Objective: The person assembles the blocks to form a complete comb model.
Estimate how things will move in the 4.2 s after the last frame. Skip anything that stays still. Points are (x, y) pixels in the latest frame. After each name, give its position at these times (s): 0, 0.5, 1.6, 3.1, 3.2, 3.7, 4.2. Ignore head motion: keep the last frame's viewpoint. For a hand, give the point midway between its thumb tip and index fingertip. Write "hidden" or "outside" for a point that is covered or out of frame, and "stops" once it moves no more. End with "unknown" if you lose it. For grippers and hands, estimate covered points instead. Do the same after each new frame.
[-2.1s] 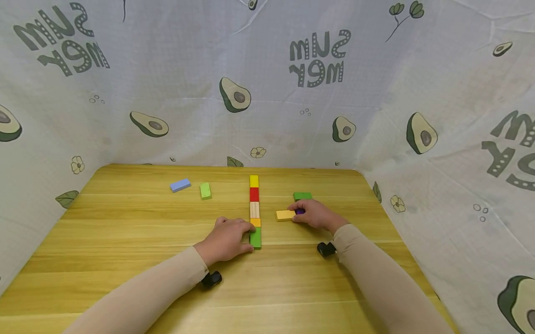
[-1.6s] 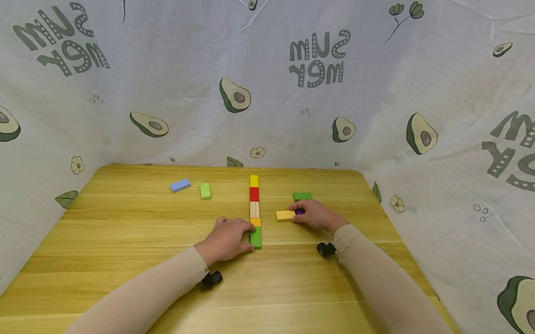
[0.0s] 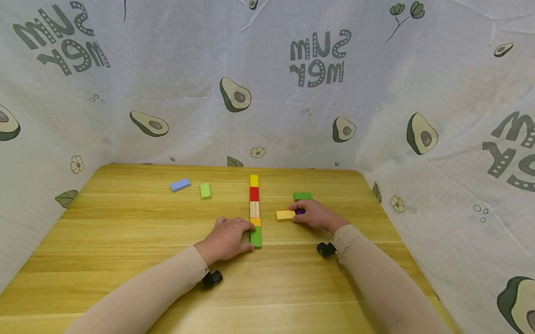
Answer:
left hand: (264, 242) (264, 241) (233, 204) (212, 192) stops

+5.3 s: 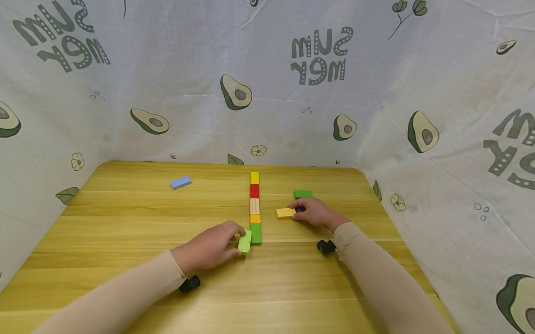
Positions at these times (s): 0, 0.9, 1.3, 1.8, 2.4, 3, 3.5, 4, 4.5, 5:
light green block: (245, 241) (253, 259) (255, 258) stops
left hand: (252, 245) (260, 264) (263, 264) (264, 263) (264, 261) (264, 255) (267, 243) (268, 232) stops

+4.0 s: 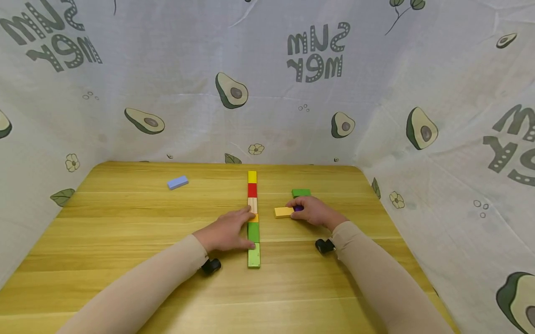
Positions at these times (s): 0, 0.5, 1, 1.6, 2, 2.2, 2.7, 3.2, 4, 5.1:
pale orange block: (284, 212) (284, 212) (284, 212) (284, 212) (282, 206) (281, 196) (272, 176) (267, 175) stops
right hand: (299, 212) (298, 213) (298, 213) (298, 213) (297, 205) (295, 196) (285, 176) (281, 174) stops

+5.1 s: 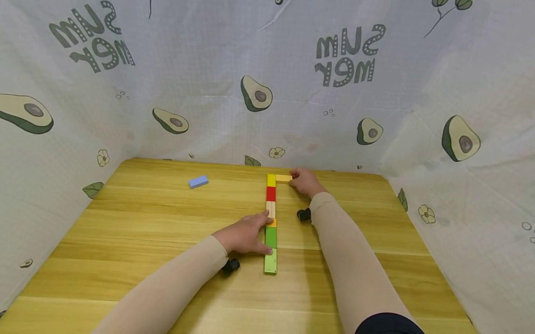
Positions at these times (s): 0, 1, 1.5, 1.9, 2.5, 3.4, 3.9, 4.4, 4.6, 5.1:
right hand: (299, 177) (329, 190) (339, 201) (339, 203) (338, 205) (339, 205) (339, 206) (339, 205) (339, 206) (336, 202)

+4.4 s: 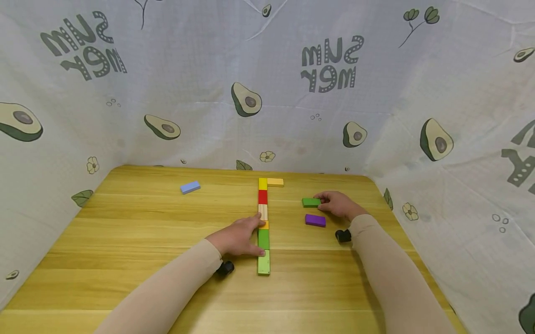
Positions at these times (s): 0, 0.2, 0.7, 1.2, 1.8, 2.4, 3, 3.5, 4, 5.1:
dark green block: (311, 202) (312, 202) (308, 200) (298, 196) (285, 193) (279, 193) stops
right hand: (327, 204) (327, 204) (324, 201) (313, 195) (300, 193) (293, 193) stops

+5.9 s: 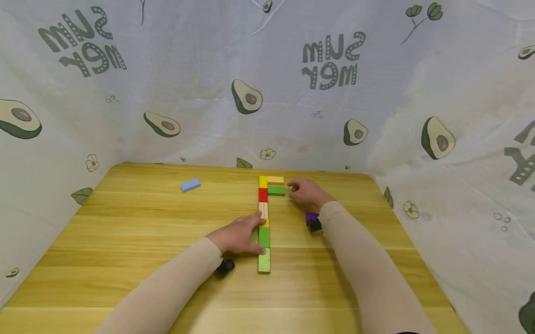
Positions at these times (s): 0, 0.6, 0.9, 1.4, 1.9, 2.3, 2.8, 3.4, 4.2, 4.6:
right hand: (298, 192) (322, 202) (331, 211) (333, 218) (332, 221) stops

